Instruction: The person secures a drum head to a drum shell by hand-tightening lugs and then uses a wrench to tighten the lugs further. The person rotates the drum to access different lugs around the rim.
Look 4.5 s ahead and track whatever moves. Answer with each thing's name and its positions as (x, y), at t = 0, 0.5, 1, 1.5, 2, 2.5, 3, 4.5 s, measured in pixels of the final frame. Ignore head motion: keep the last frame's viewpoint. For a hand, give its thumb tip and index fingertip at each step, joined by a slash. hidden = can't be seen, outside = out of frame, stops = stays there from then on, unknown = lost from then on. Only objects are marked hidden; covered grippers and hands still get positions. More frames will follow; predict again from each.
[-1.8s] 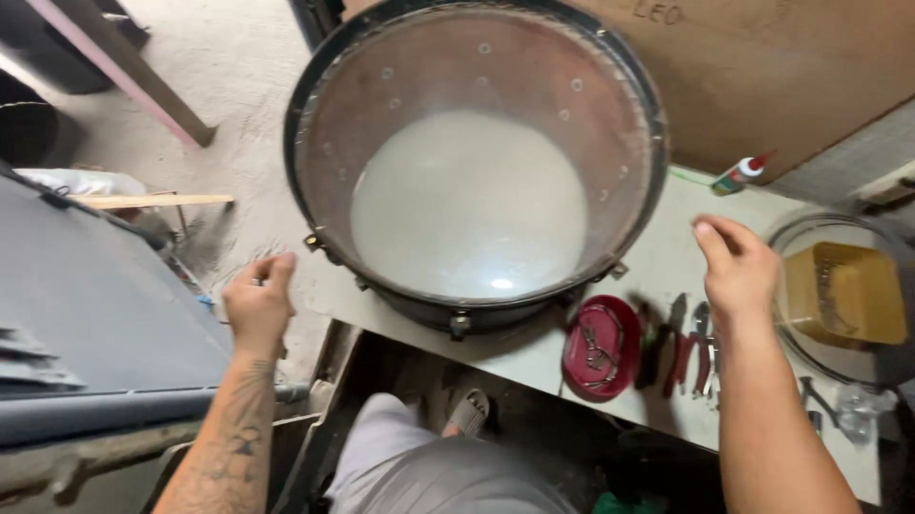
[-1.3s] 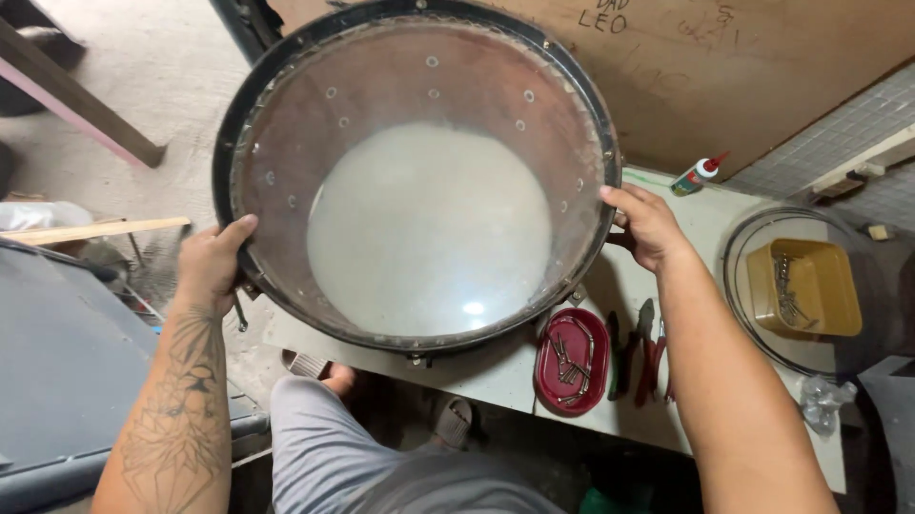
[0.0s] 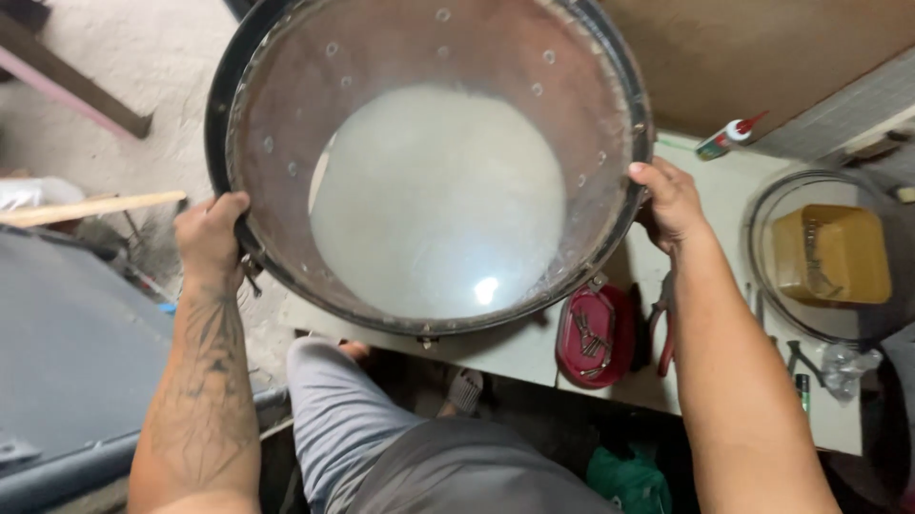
black drum with clear head: (429, 150) (439, 186) (468, 205) (471, 186) (459, 202) (455, 200) (461, 202) (452, 198)
small silver combination wrench: (252, 280) (242, 277) (275, 363) (298, 314) (318, 371) (324, 385) (316, 384) (315, 383)
left hand: (242, 198)/(240, 212) (216, 179)/(222, 196) (287, 309)/(291, 317) (333, 289)/(319, 315) (331, 288)/(325, 318) (332, 291)/(326, 310) (326, 290)/(324, 305) (323, 293)/(321, 310)
right hand: (628, 168)/(628, 168) (631, 213)/(627, 207) (614, 245)/(609, 250) (609, 232)/(597, 207) (619, 273)/(608, 257) (540, 335)/(561, 327) (540, 332)/(559, 323) (545, 326)/(563, 308)

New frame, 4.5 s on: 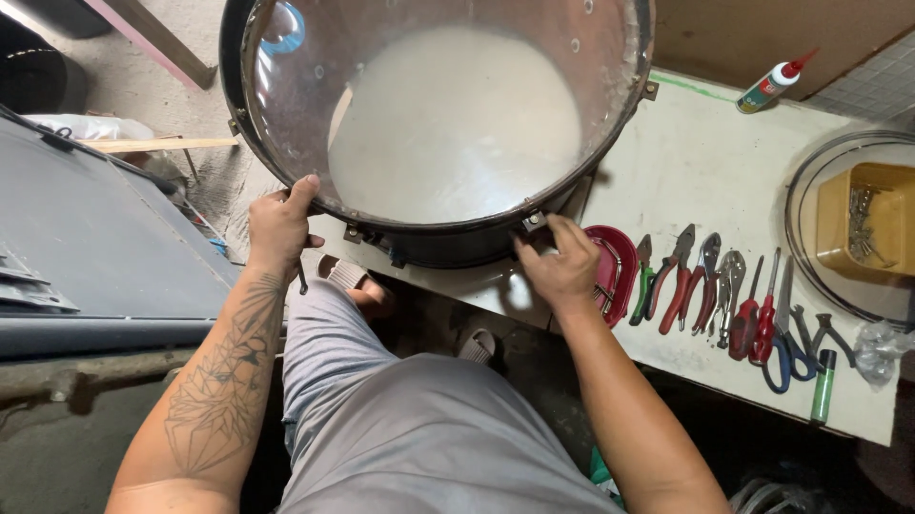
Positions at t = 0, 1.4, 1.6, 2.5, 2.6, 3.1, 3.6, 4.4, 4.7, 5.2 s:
black drum with clear head: (440, 103) (432, 96) (430, 92) (400, 73) (398, 72) (392, 70) (399, 55) (416, 62) (412, 65) (418, 51)
small silver combination wrench: (300, 268) (297, 269) (297, 265) (289, 211) (286, 209) (284, 215) (282, 204) (297, 253) (297, 258) (294, 242)
left hand: (313, 183)/(313, 204) (315, 181)/(312, 204) (316, 179)/(313, 207) (316, 188)/(309, 198) (319, 189)/(302, 208) (321, 203)/(302, 225) (314, 187)/(308, 202) (311, 203)/(300, 232) (307, 210)/(304, 224) (314, 188)/(313, 205)
right hand: (524, 243)/(544, 225) (534, 225)/(531, 223) (530, 225)/(528, 225) (608, 219)/(598, 211) (617, 174)/(609, 210) (579, 173)/(584, 175) (619, 119)/(615, 153) (638, 60)/(631, 68) stops

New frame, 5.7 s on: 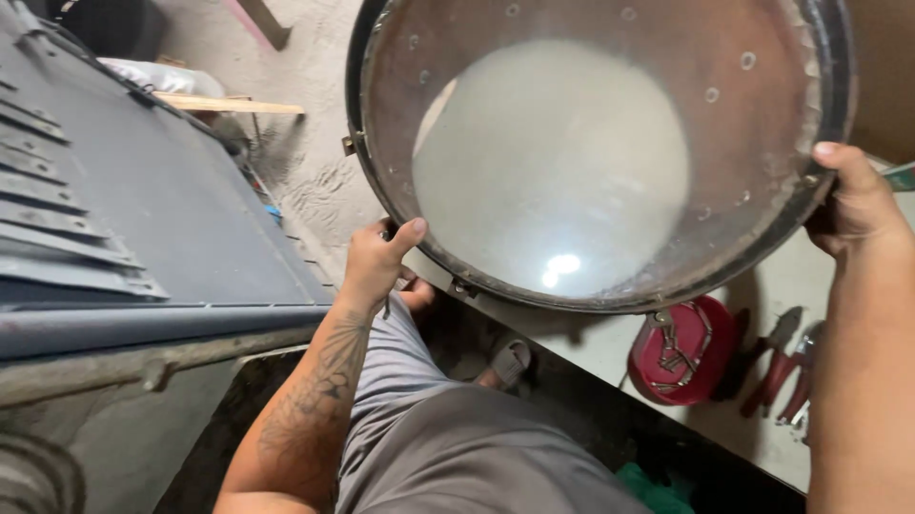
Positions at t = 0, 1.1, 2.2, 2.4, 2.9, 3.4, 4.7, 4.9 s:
black drum with clear head: (586, 136) (545, 144) (588, 139) (579, 134) (605, 162) (622, 162) (619, 169) (597, 170)
small silver combination wrench: (386, 293) (309, 197) (382, 250) (369, 234) (370, 186) (407, 276) (450, 311) (451, 347)
left hand: (422, 223)/(414, 238) (329, 109)/(330, 120) (397, 167)/(398, 182) (376, 149)/(374, 173) (387, 95)/(377, 124) (520, 289)/(510, 269) (499, 303)/(475, 301) (498, 261)/(497, 285)
right hand: (816, 154)/(785, 138) (650, 277)/(671, 268) (726, 256)/(753, 235) (697, 251)/(720, 235) (658, 295)/(698, 282) (643, 315)/(663, 288) (671, 322)/(661, 299) (657, 323)/(666, 299)

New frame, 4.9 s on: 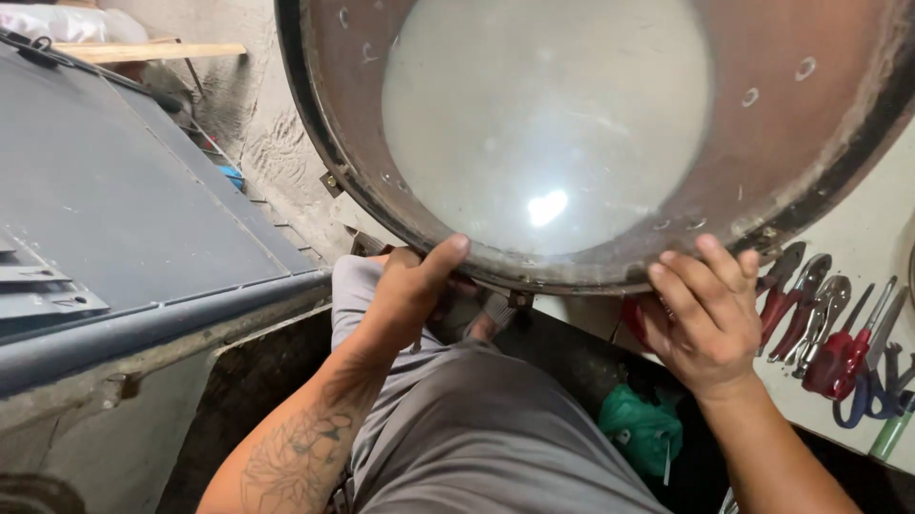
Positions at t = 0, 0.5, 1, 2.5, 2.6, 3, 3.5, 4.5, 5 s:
black drum with clear head: (572, 114) (560, 106) (561, 107) (572, 113) (573, 113) (586, 114) (610, 123) (610, 133) (604, 131)
small silver combination wrench: (416, 340) (403, 334) (404, 332) (422, 325) (418, 321) (405, 306) (495, 327) (485, 310) (485, 301)
left hand: (460, 239)/(464, 260) (477, 220)/(461, 253) (473, 236)/(470, 275) (453, 252)/(437, 273) (452, 251)/(435, 273) (430, 326)/(429, 267) (497, 343)/(505, 330) (521, 299)/(500, 298) (517, 287)/(503, 300)
right hand: (646, 296)/(656, 269) (484, 268)/(525, 278) (488, 275)/(516, 262) (626, 284)/(610, 323) (626, 283)/(613, 320) (631, 267)/(588, 263) (632, 260)/(597, 255) (624, 262)/(591, 270) (631, 263)/(593, 270)

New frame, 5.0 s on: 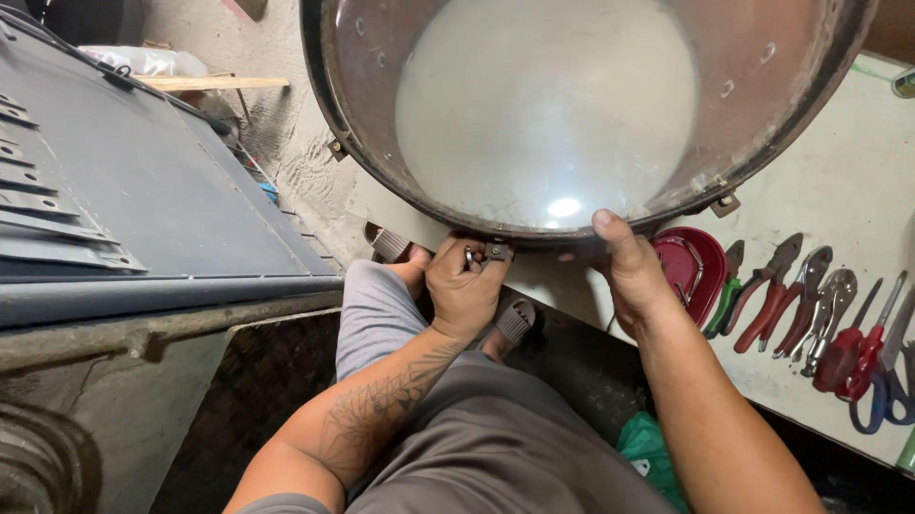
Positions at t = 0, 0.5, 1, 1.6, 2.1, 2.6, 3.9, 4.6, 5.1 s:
small silver combination wrench: (470, 261) (470, 269) (514, 316) (544, 287) (474, 248) (508, 308) (513, 308) (465, 256) (468, 254)
left hand: (501, 249)/(487, 259) (505, 277)/(482, 258) (511, 264)/(510, 274) (516, 248)/(524, 266) (469, 254)/(466, 248) (510, 274)/(506, 275) (506, 273)/(507, 275) (503, 249)/(485, 255) (504, 265)/(481, 259)

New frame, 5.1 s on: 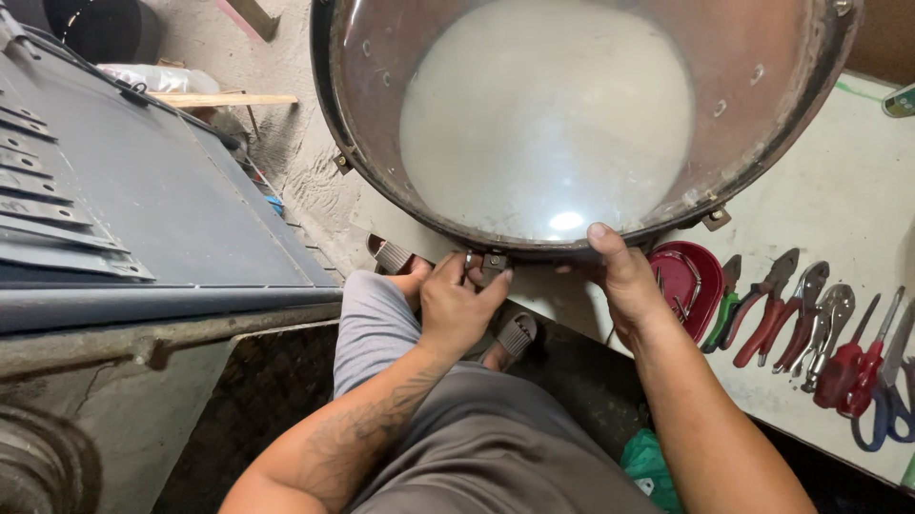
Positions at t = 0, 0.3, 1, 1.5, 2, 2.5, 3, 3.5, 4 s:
small silver combination wrench: (469, 266) (477, 288) (531, 315) (469, 317) (530, 308) (456, 257) (529, 309) (533, 308) (475, 258)
left hand: (503, 277)/(481, 271) (483, 292)/(486, 292) (513, 270)/(518, 285) (489, 287)/(490, 283) (516, 273)/(516, 281) (450, 268)/(452, 262) (513, 276)/(517, 282) (511, 273)/(516, 277) (471, 260)/(465, 258)

